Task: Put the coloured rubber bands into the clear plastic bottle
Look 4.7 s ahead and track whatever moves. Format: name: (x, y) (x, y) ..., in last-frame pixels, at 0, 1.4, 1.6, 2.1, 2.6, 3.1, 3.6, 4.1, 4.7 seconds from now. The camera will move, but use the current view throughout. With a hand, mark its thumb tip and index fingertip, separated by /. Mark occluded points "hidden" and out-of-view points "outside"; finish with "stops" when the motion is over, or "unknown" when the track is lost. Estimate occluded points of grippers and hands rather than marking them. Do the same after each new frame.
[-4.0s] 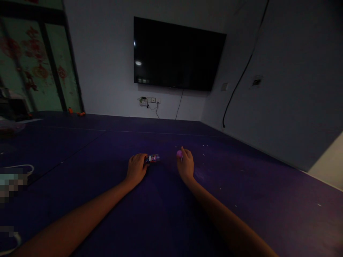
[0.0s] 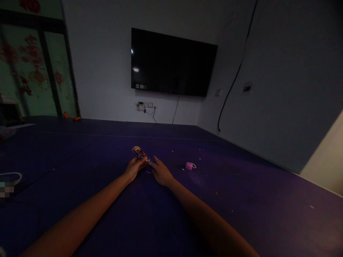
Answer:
bunch of coloured rubber bands: (140, 154) (140, 155) (140, 154) (140, 156) (141, 156) (141, 157) (143, 158) (148, 168) (148, 168)
right hand: (154, 172)/(147, 161) (155, 170)/(153, 170) (157, 169)/(152, 168) (156, 170)/(150, 171) (158, 168)/(153, 169) (155, 173)/(147, 160) (153, 173)/(147, 161) (154, 173)/(148, 165) (157, 171)/(149, 171)

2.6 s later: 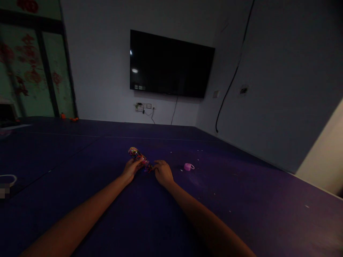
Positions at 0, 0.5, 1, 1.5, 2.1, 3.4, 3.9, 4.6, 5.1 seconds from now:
bunch of coloured rubber bands: (139, 157) (140, 158) (141, 159) (146, 170) (146, 169) (145, 169) (145, 169) (145, 170) (147, 168)
right hand: (157, 170)/(151, 170) (154, 174)/(145, 161) (151, 174)/(145, 162) (152, 174)/(146, 167) (155, 173)/(147, 172) (154, 176)/(145, 161) (150, 174)/(146, 162) (154, 174)/(147, 166) (152, 175)/(146, 177)

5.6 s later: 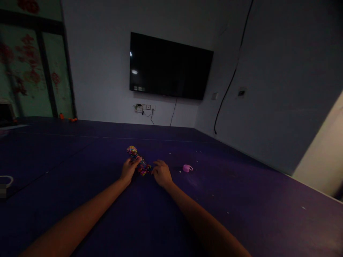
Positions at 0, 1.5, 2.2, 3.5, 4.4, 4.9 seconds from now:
right hand: (155, 171)/(151, 174) (146, 173)/(142, 163) (147, 173)/(142, 166) (145, 174)/(143, 161) (145, 173)/(141, 167) (145, 171)/(142, 171)

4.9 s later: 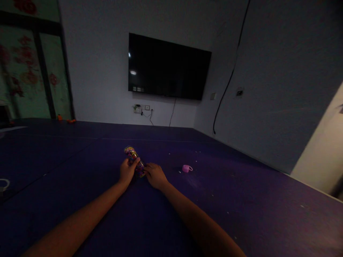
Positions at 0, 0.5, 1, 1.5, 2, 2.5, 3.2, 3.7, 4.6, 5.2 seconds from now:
clear plastic bottle: (133, 157) (134, 156) (134, 156) (131, 157) (131, 156) (133, 157) (142, 158) (141, 158) (134, 157) (133, 155)
left hand: (139, 159)/(136, 161) (140, 158)/(136, 158) (140, 159)/(136, 157) (136, 156)/(134, 158) (136, 156)/(135, 159) (136, 156)/(137, 158) (146, 162)/(145, 162) (145, 162)/(145, 162) (139, 158)/(135, 157) (138, 157)/(136, 157)
right hand: (145, 172)/(141, 172) (149, 167)/(147, 175) (151, 167)/(148, 169) (145, 172)/(142, 175) (150, 165)/(147, 168) (141, 175)/(140, 161) (140, 178)/(143, 160) (142, 175)/(143, 161) (149, 171)/(144, 168) (152, 171)/(148, 170)

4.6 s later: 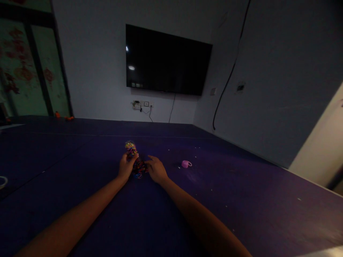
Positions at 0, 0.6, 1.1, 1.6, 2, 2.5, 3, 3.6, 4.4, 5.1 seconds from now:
clear plastic bottle: (133, 153) (132, 151) (128, 153) (126, 152) (125, 152) (128, 152) (132, 152) (140, 153) (133, 152) (133, 151)
left hand: (138, 154)/(134, 153) (137, 153)/(135, 153) (132, 151)/(132, 156) (130, 151)/(130, 157) (129, 151)/(130, 155) (131, 151)/(132, 157) (136, 152)/(136, 154) (145, 158)/(145, 156) (137, 153)/(135, 153) (137, 153)/(134, 152)
right hand: (149, 167)/(143, 164) (151, 167)/(147, 166) (145, 177)/(139, 179) (140, 181)/(133, 179) (139, 176)/(136, 168) (145, 166)/(144, 172) (141, 172)/(139, 160) (141, 172)/(142, 156) (149, 160)/(146, 164) (153, 164)/(149, 167)

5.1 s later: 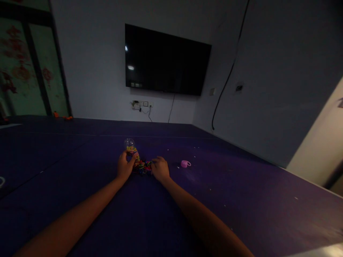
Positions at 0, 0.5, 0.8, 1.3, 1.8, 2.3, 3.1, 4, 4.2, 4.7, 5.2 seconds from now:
right hand: (152, 164)/(149, 167) (148, 168)/(147, 175) (147, 165)/(145, 171) (144, 168)/(142, 168) (141, 172)/(139, 161) (143, 169)/(142, 162) stops

